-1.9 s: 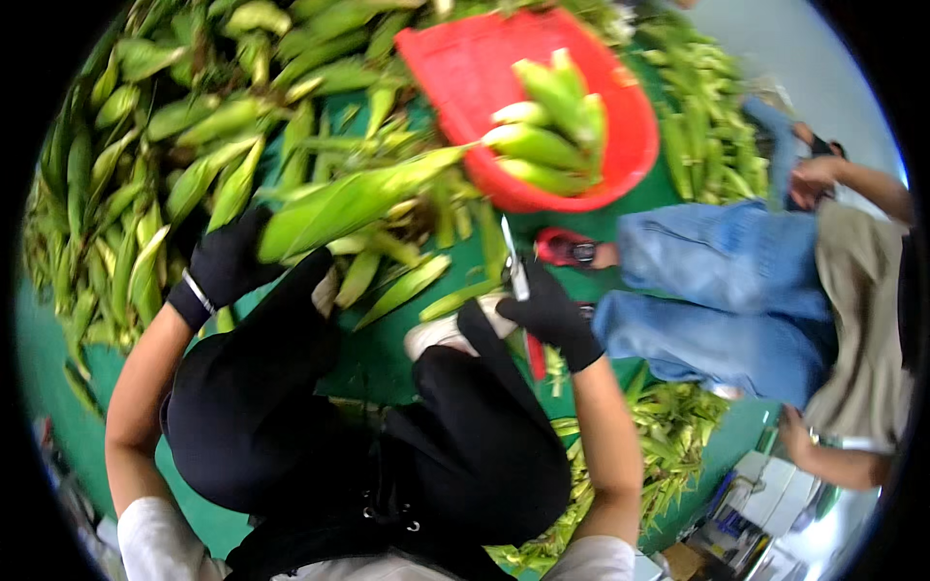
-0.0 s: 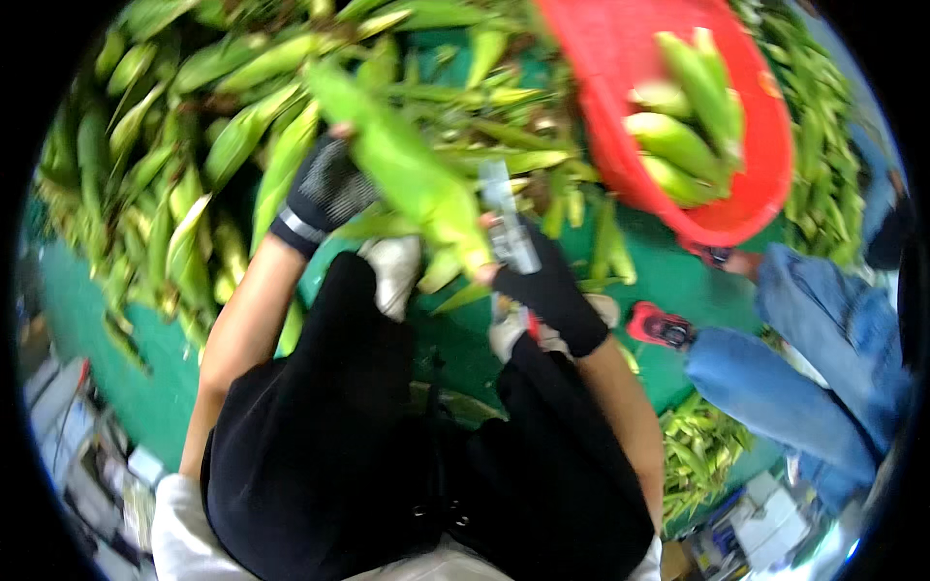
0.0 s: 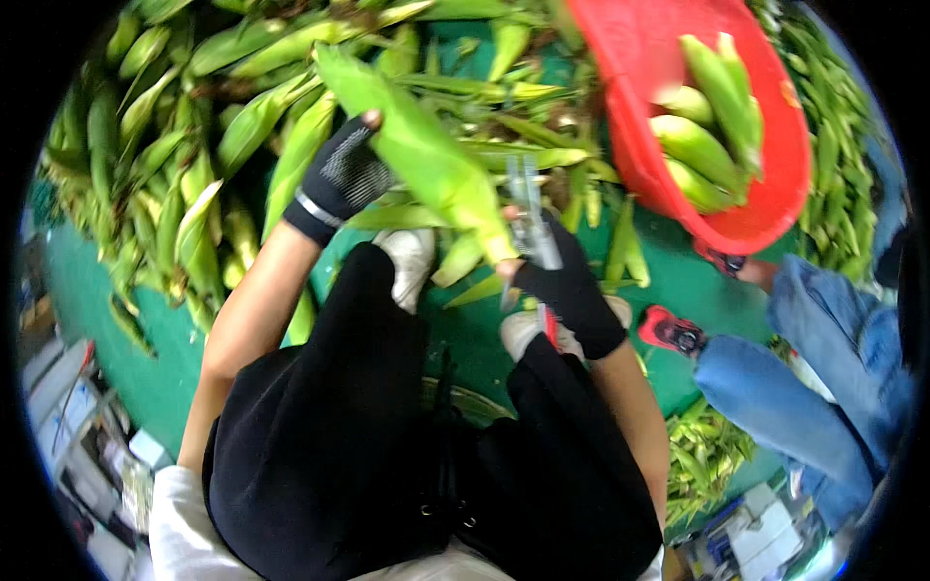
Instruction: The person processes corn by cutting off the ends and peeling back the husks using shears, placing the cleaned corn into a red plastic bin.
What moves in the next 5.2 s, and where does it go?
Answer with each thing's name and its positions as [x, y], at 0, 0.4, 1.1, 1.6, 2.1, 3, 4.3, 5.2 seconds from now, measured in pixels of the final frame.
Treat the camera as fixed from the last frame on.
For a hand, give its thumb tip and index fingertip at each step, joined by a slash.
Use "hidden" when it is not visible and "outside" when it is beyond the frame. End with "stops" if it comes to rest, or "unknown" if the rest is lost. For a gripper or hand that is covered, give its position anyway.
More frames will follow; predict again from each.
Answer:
red-handled shears: [535, 240] [485, 260] [488, 225] [489, 244] [485, 240] [526, 240] [498, 347] [708, 215]
green ear of corn: [418, 153] [343, 159] [375, 169] [385, 201] [413, 232] [471, 218] [518, 213] [706, 128]
green ear of corn: [298, 153] [298, 153] [298, 153] [298, 153] [298, 153] [298, 153] [298, 153] [283, 165]
left hand: [368, 118]/[396, 112] [321, 161]/[320, 149] [380, 141]/[395, 142] [366, 155]/[381, 137] [420, 173]/[412, 140] [440, 192]/[428, 235] [502, 288]/[509, 288] [271, 201]/[249, 180]
right hand: [505, 270]/[507, 216] [468, 284]/[464, 246] [478, 268]/[487, 187] [475, 282]/[480, 219] [476, 274]/[483, 204] [474, 266]/[520, 202] [473, 291]/[500, 220] [729, 217]/[703, 186]

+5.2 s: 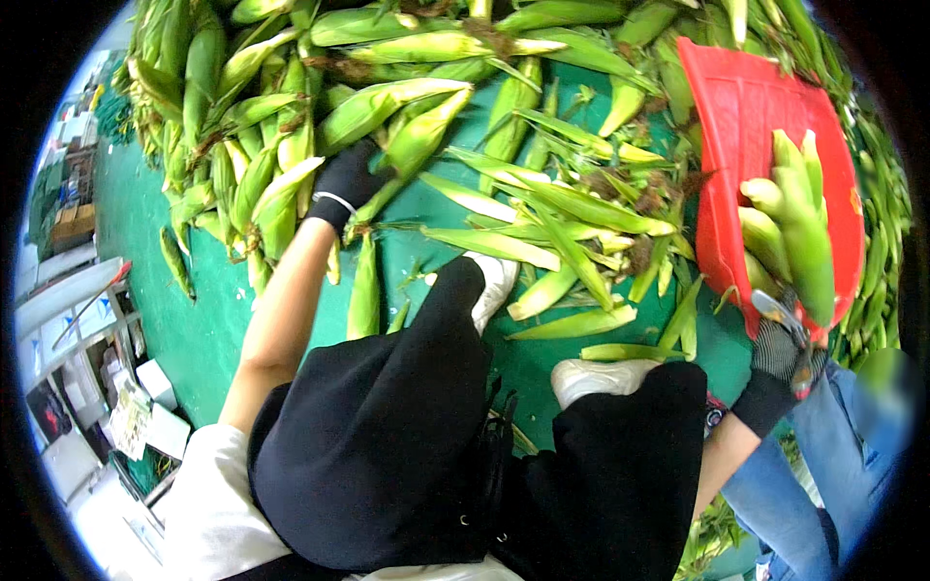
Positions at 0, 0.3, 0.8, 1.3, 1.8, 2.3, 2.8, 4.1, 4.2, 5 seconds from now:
red-handled shears: [785, 320] [682, 308] [581, 295] [599, 292] [610, 285] [585, 288] [586, 274] [638, 279] [631, 279] [608, 368]
green ear of corn: [806, 244] [793, 229] stops
green ear of corn: [416, 142] [423, 144] [517, 235] [515, 242] [523, 188] [500, 184] [519, 203] [612, 256] [612, 265] [618, 295]
left hand: [394, 172]/[376, 144] [401, 196]/[380, 161] [441, 258]/[469, 204] [437, 230]/[488, 180] [468, 115]/[499, 113] [479, 153]/[481, 145] [549, 186]/[541, 183] [592, 206]/[549, 269] [616, 231]/[569, 278] [630, 296]/[597, 301]
right hand: [801, 328]/[787, 292] [660, 319]/[673, 270] [562, 293]/[561, 272] [573, 307]/[582, 267] [624, 300]/[618, 270] [565, 297]/[572, 269] [567, 310]/[597, 241] [586, 292]/[643, 252] [586, 291]/[642, 254] [583, 331]/[626, 254]

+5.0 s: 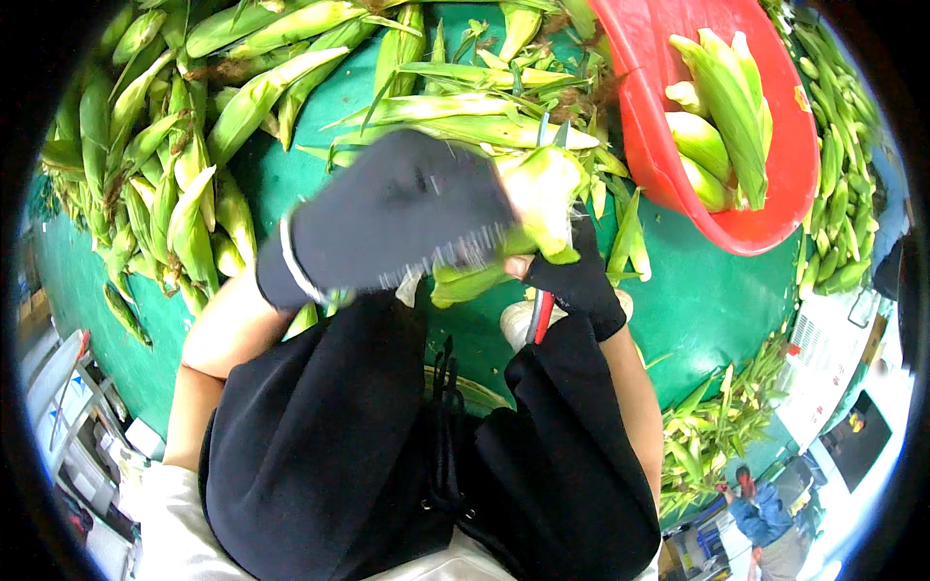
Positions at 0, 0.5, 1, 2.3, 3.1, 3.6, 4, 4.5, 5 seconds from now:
red-handled shears: [543, 308] [549, 163] [680, 298] [546, 251] [523, 261] [529, 227] [506, 227] [526, 206] [581, 172]
green ear of corn: [523, 225] [498, 272] [625, 218] [780, 161] stops
green ear of corn: [262, 99] [262, 99] [262, 99] [457, 190] [429, 198] [416, 138] [444, 169] [435, 169] [472, 238]
left hand: [513, 222]/[486, 237] [543, 182]/[512, 228] [324, 96]/[316, 86] [382, 215]/[401, 169] [329, 131]/[359, 71] [434, 104]/[429, 87] [468, 183]/[453, 159] [440, 114]/[443, 79] [472, 185]/[495, 141]
right hand: [504, 274]/[539, 181] [537, 286]/[553, 200] [726, 237]/[708, 200] [534, 244]/[533, 229] [503, 293]/[496, 226] [507, 270]/[518, 204] [494, 258]/[504, 205] [508, 234]/[525, 181] [547, 195]/[579, 165]

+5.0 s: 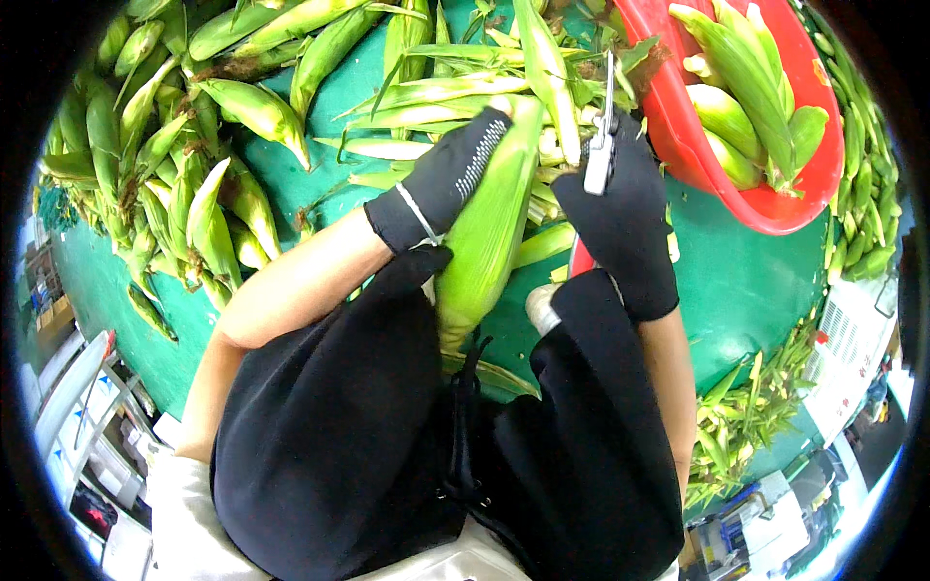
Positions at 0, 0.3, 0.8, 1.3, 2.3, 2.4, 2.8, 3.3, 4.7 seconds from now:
red-handled shears: [602, 145] [550, 196] [580, 195] [542, 320] [604, 213] [542, 227] [512, 190] [538, 215] [497, 149]
green ear of corn: [491, 218] [503, 182] [541, 169] [561, 178] [802, 100] stops
green ear of corn: [259, 110] [259, 110] [259, 110] [259, 110] [288, 87] [312, 71] [387, 117] [387, 131] [456, 142]
left hand: [489, 163]/[510, 117] [482, 107]/[505, 116] [495, 116]/[480, 171] [550, 271]/[513, 257] [291, 89]/[286, 73] [303, 70]/[310, 56] [361, 101]/[380, 94] [345, 81]/[392, 87] [411, 92]/[422, 95]
right hand: [566, 170]/[598, 138] [492, 243]/[535, 160] [529, 216]/[582, 173] [490, 246]/[532, 158] [592, 231]/[587, 178] [524, 250]/[519, 196] [501, 194]/[489, 176] [519, 232]/[514, 189] [460, 211]/[510, 145]

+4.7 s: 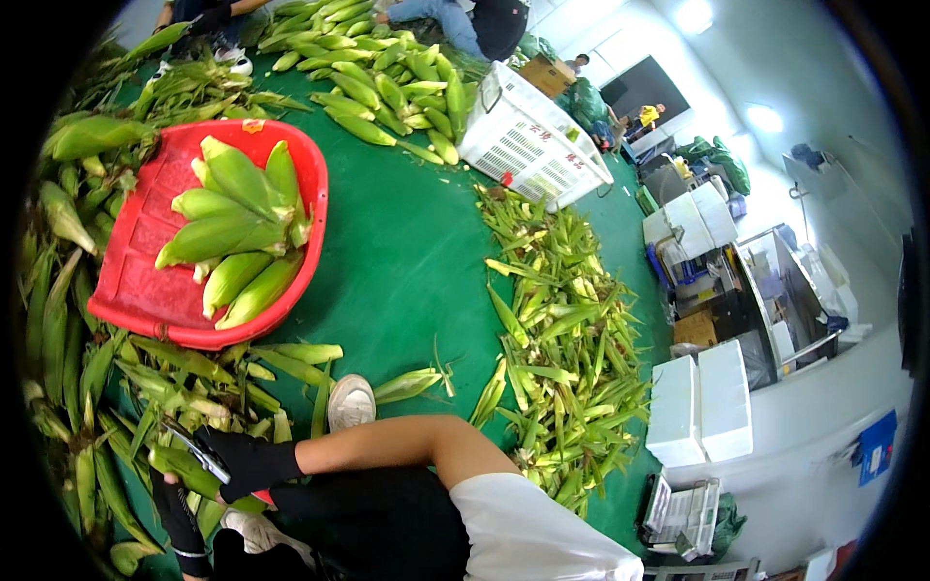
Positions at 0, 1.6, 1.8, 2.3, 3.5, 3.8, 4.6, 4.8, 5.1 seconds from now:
red-handled shears: [203, 458] [312, 461] [317, 461] [293, 323] [261, 480] [253, 491] [250, 451] [252, 450] [235, 453]
green ear of corn: [196, 474] [257, 483] [258, 483] [249, 234] [248, 282] stops
green ear of corn: [111, 499] [111, 499] [111, 499] [108, 483] [117, 494] [142, 467] [164, 484] [168, 480] [187, 515]
left hand: [158, 475]/[165, 467] [189, 475]/[205, 478] [184, 477]/[202, 482] [112, 496]/[112, 495] [132, 511]/[122, 497] [102, 490]/[108, 473] [157, 495]/[161, 480] [142, 503]/[149, 485] [146, 504]/[154, 479]
right hand: [230, 502]/[206, 447] [296, 479]/[265, 464] [297, 480]/[268, 466] [286, 300]/[273, 299] [274, 511]/[237, 474] [262, 510]/[250, 496] [246, 460]/[231, 451] [247, 460]/[235, 454] [232, 467]/[228, 459]

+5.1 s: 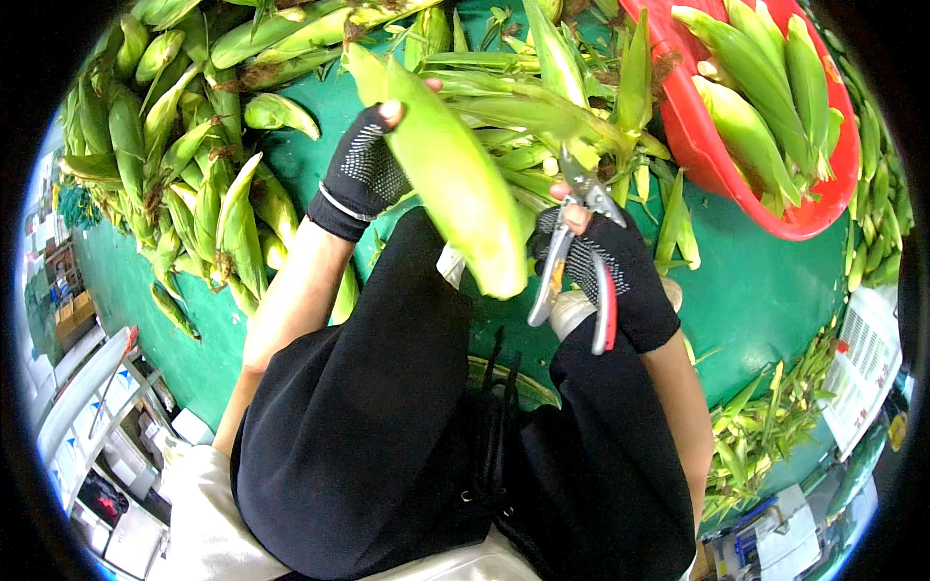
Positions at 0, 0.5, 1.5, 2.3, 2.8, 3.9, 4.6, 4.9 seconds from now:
red-handled shears: [584, 211] [527, 175] [524, 163] [596, 207] [613, 215] [571, 217] [547, 218] [561, 213]
green ear of corn: [443, 174] [434, 135] [451, 129] [484, 142] [483, 154] [453, 124] [465, 179] [476, 182]
left hand: [392, 102]/[435, 97] [386, 88]/[419, 91] [440, 82]/[452, 82] [429, 81]/[452, 73] [420, 109]/[438, 100] [365, 113]/[383, 90] [514, 180]/[507, 151] [509, 171]/[518, 153]
right hand: [570, 217]/[559, 196] [522, 219]/[541, 168] [512, 207]/[534, 157] [570, 222]/[581, 181] [585, 232]/[589, 196] [548, 218]/[547, 189] [530, 250]/[550, 201] [543, 257]/[541, 201]

